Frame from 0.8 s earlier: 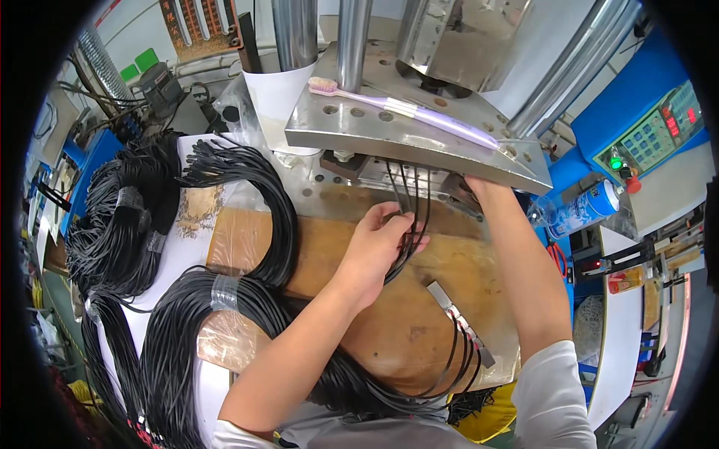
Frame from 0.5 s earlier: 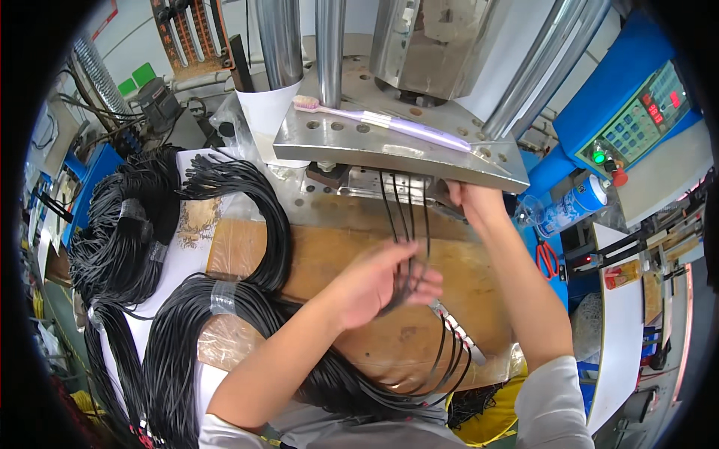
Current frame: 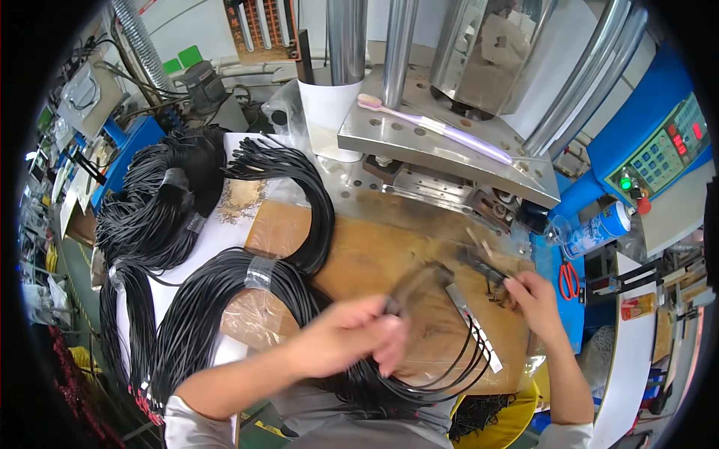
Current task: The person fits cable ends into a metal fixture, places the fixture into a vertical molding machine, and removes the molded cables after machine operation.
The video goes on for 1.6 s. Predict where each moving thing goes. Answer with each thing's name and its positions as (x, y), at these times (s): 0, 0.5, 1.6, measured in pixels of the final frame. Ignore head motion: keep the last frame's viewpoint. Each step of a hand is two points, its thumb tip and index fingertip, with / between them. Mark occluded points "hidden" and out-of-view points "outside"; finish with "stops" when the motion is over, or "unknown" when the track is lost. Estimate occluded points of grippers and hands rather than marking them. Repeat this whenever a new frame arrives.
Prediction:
metal fixture bar with black plastic runner: (490, 271) (538, 296) hidden
silver metal fixture bar: (474, 328) (473, 321) (429, 186)
bunch of four black cables with red wire tips: (458, 369) (458, 369) (398, 274)
left hand: (400, 312)/(399, 328) (350, 228)/(354, 195) (440, 248)/(431, 225)
right hand: (514, 280)/(517, 291) (492, 365)/(501, 342) (465, 151)/(466, 139)

